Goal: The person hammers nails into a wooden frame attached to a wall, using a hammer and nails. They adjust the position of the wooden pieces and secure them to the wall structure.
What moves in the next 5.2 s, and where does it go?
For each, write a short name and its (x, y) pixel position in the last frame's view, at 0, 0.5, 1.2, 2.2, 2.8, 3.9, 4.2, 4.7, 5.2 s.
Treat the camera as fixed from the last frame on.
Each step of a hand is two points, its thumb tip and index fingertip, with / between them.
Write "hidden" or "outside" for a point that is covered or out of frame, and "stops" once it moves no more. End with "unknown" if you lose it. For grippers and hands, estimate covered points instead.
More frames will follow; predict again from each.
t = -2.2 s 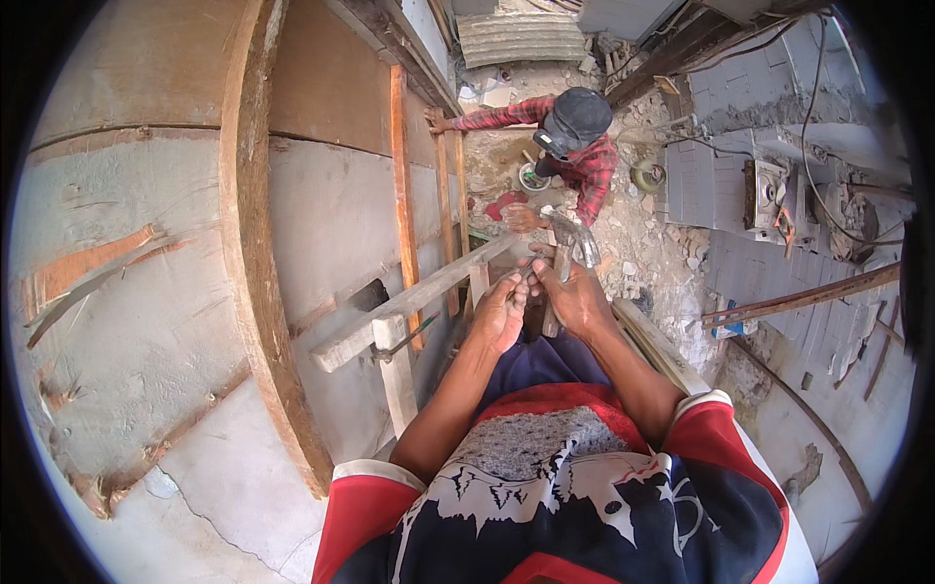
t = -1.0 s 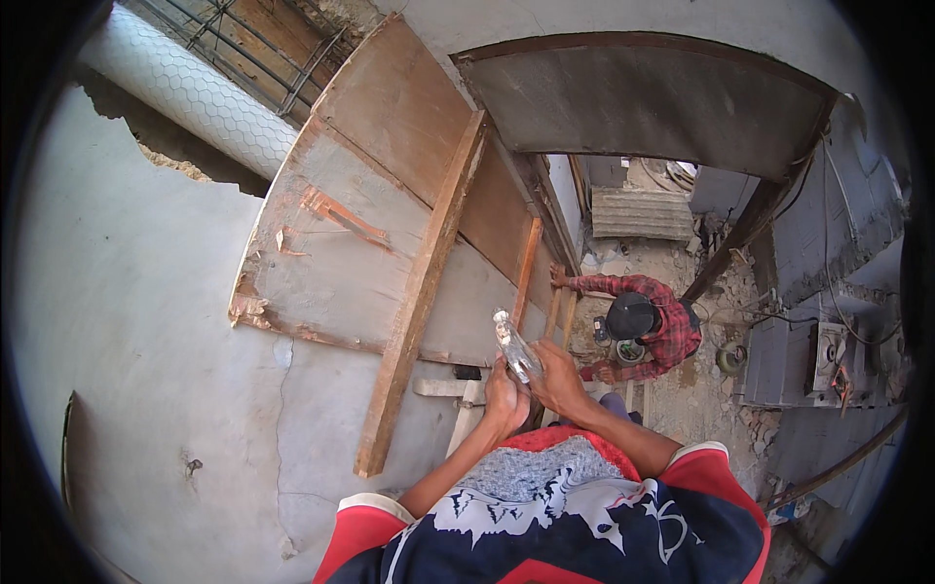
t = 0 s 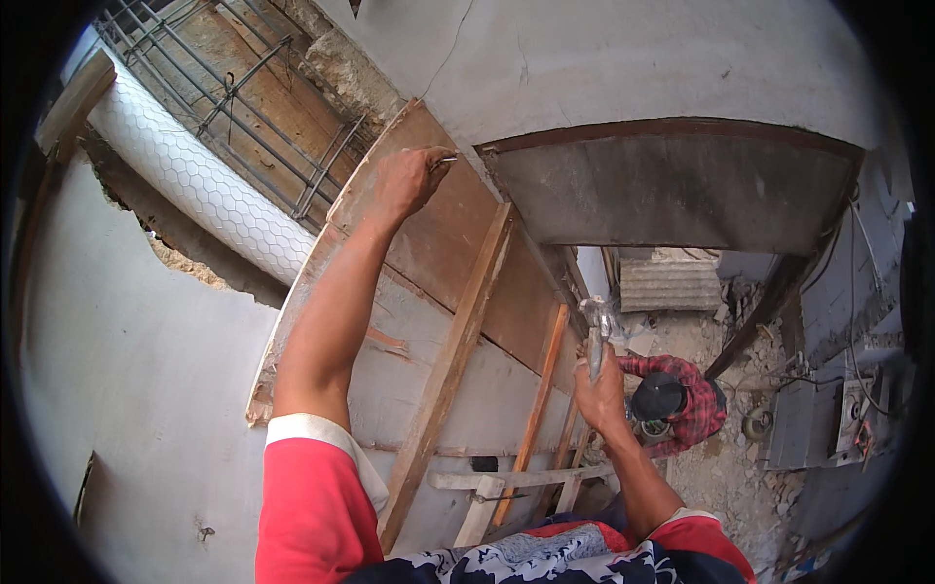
claw hammer with wooden handle: (595, 339) (481, 190) (524, 208) (500, 208) (504, 166) (503, 160) (535, 150) (504, 166) (500, 168)
single steel nail: (449, 158) (435, 121) (446, 127) (462, 131) (467, 143) stops
small bunch of nails: (437, 165) (427, 126) (433, 131) (450, 129) hidden hidden hidden (427, 104) hidden
left hand: (452, 166)/(451, 156) (432, 125)/(431, 118) (439, 131)/(443, 121) (455, 132)/(459, 123) (457, 151)/(460, 143) (458, 148)/(461, 141) (455, 153)/(457, 145) (435, 111)/(419, 99) (419, 123)/(387, 120)
right hand: (578, 350)/(590, 333) (479, 184)/(467, 200) (520, 202)/(507, 212) (495, 207)/(489, 221) (493, 188)/(502, 177) (491, 172)/(503, 167) (509, 170)/(509, 167) (496, 188)/(505, 184) (491, 186)/(502, 181)

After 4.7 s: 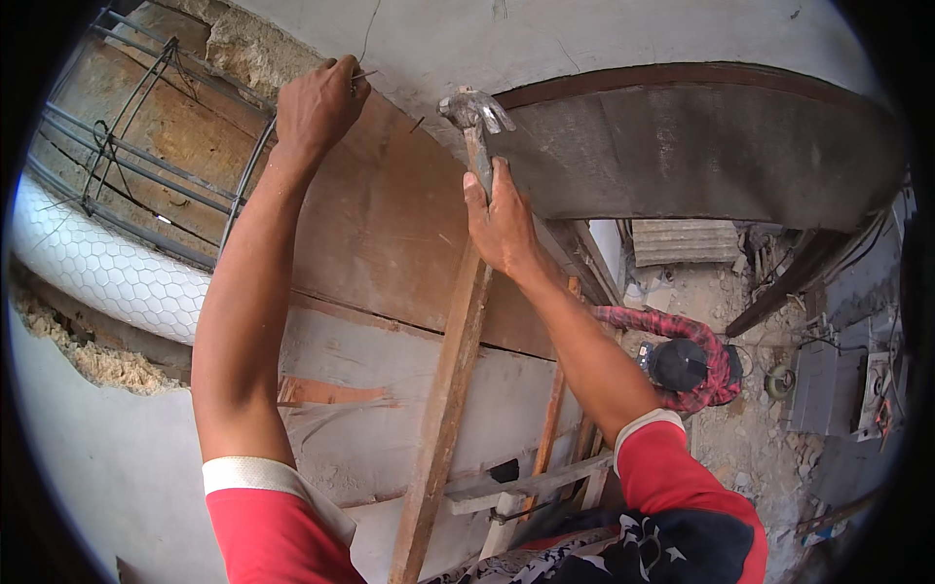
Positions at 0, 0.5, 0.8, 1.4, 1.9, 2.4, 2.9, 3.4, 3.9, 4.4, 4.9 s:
claw hammer with wooden handle: (476, 143) (470, 148) (483, 89) (492, 102) (605, 65) (614, 107) (471, 133) (460, 145) (473, 153) (490, 126) (596, 79)
left hand: (371, 86)/(348, 74) (353, 106)/(312, 111) (355, 106)/(317, 110) (352, 108)/(315, 113) (347, 115)/(311, 119) (352, 108)/(314, 113) (359, 98)/(324, 98) (357, 93)/(319, 97) (352, 106)/(316, 108) stops
right hand: (468, 178)/(481, 167) (461, 177)/(476, 163) (464, 120)/(480, 114) (476, 133)/(488, 141) (524, 96)/(515, 103) (537, 117)/(517, 108) (480, 149)/(483, 153) (446, 160)/(465, 159) (459, 163)/(469, 172) (469, 154)/(479, 163) (500, 125)/(495, 135)

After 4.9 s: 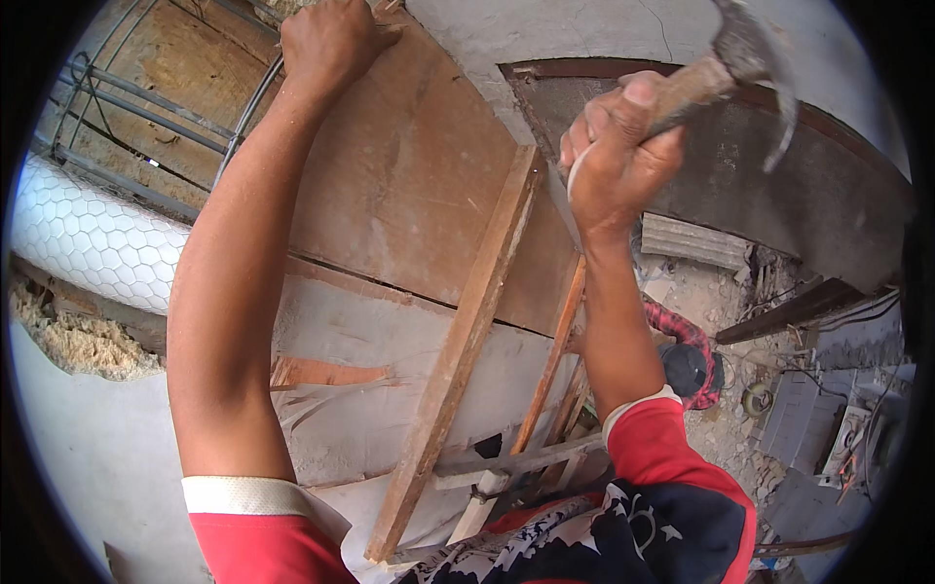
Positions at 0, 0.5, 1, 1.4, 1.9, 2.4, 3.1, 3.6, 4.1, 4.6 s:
claw hammer with wooden handle: (704, 80) (744, 213) (514, 107) (519, 101) (641, 103) (526, 103) (529, 98) (754, 402) (711, 449) (699, 492)
left hand: (396, 32)/(349, 32) (400, 28)/(352, 29) (411, 17)/(366, 19) (410, 16)/(360, 21) (401, 35)/(360, 32) (413, 17)/(366, 19) (403, 25)/(360, 24) unknown
right hand: (587, 94)/(570, 101) (512, 118)/(511, 128) (502, 123)/(514, 133) (497, 123)/(512, 127) (545, 121)/(535, 123) (514, 130)/(518, 134) (503, 119)/(506, 134) (724, 406)/(725, 404) (687, 465)/(693, 453) (674, 501)/(677, 490)

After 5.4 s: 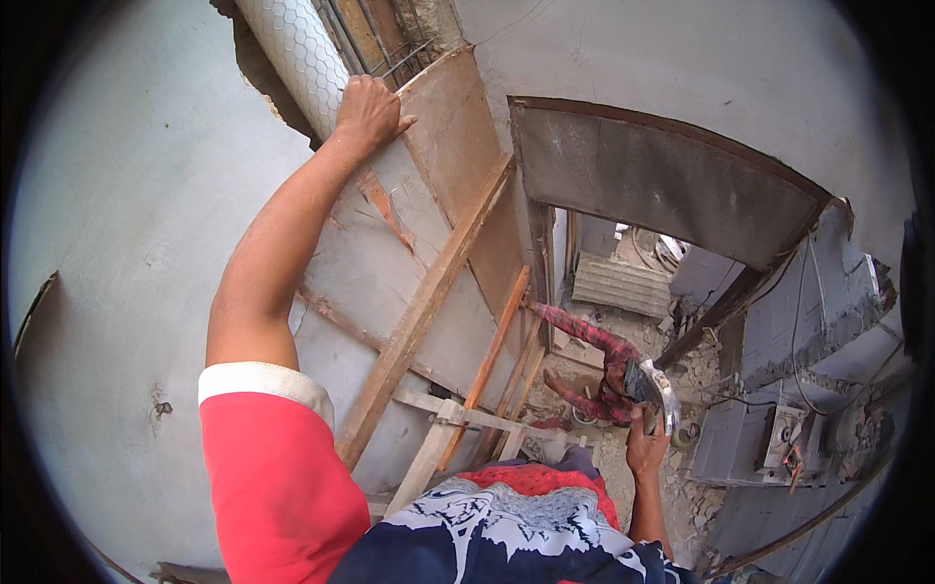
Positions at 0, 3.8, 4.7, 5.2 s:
claw hammer with wooden handle: (654, 403) (584, 522) (772, 534) (648, 507)
right hand: (637, 409)/(638, 410) (576, 521)/(574, 529) (778, 523)/(771, 524) (640, 501)/(634, 506)

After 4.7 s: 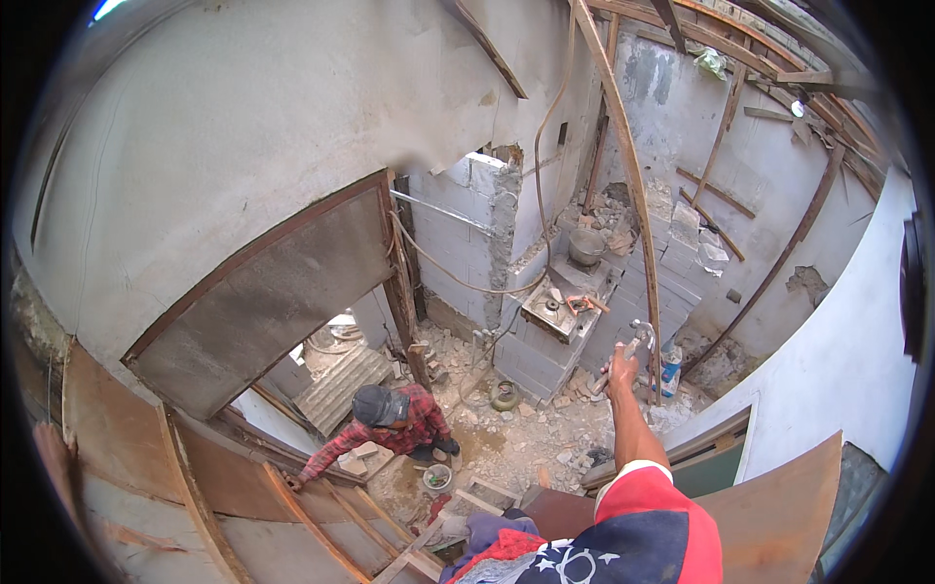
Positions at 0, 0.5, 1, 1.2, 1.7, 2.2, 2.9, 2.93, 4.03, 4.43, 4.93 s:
claw hammer with wooden handle: (628, 350) (541, 466) (538, 471) (535, 467) (496, 471) (505, 486) (510, 485) (509, 486) outside (389, 579) (401, 573)
small bunch of nails: hidden (68, 344) (339, 518) (370, 573) outside outside outside outside hidden hidden hidden
right hand: (619, 344)/(618, 350) (531, 473)/(535, 478) (534, 483)/(542, 483) (527, 485)/(537, 483) (496, 484)/(505, 482) (508, 500)/(519, 493) (515, 499)/(526, 493) (515, 500)/(526, 494) outside (406, 579)/(385, 551) (490, 415)/(494, 403)

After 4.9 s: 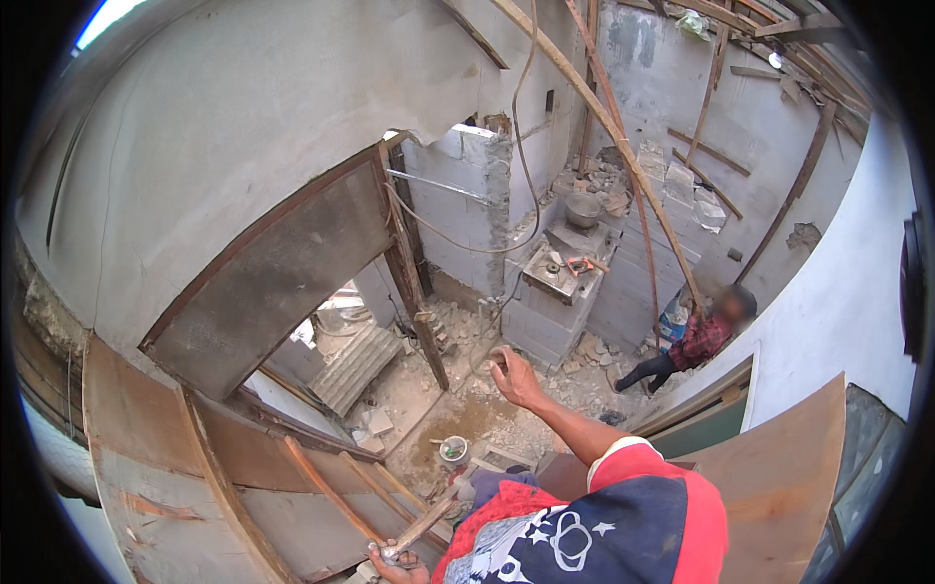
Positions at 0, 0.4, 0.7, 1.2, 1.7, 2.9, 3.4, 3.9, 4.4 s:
claw hammer with wooden handle: (415, 531) (414, 538) (403, 556) (387, 574) (386, 581) outside outside (413, 578) (418, 569)
long pale wooden beam: (619, 139) (619, 139) (551, 208) (498, 299) (466, 314) (467, 236) (467, 236) (424, 312) (389, 348)
dark electrical cable: (532, 197) (545, 205) (528, 180) (485, 217) (485, 217) (249, 226) (269, 97) (399, 226) (399, 226)
left hand: (367, 542)/(382, 544) (370, 542)/(381, 546) (368, 552)/(378, 556) (360, 557)/(368, 561) (361, 575)/(373, 577) outside outside (390, 580)/(394, 578) (396, 576)/(406, 571)
right hand: (492, 364)/(494, 353) (535, 209)/(547, 198) (519, 211)/(542, 199) (498, 221)/(516, 211) (461, 323)/(462, 296) (242, 230)/(248, 239) (267, 96)/(271, 103) (443, 288)/(447, 262) (485, 365)/(480, 338)

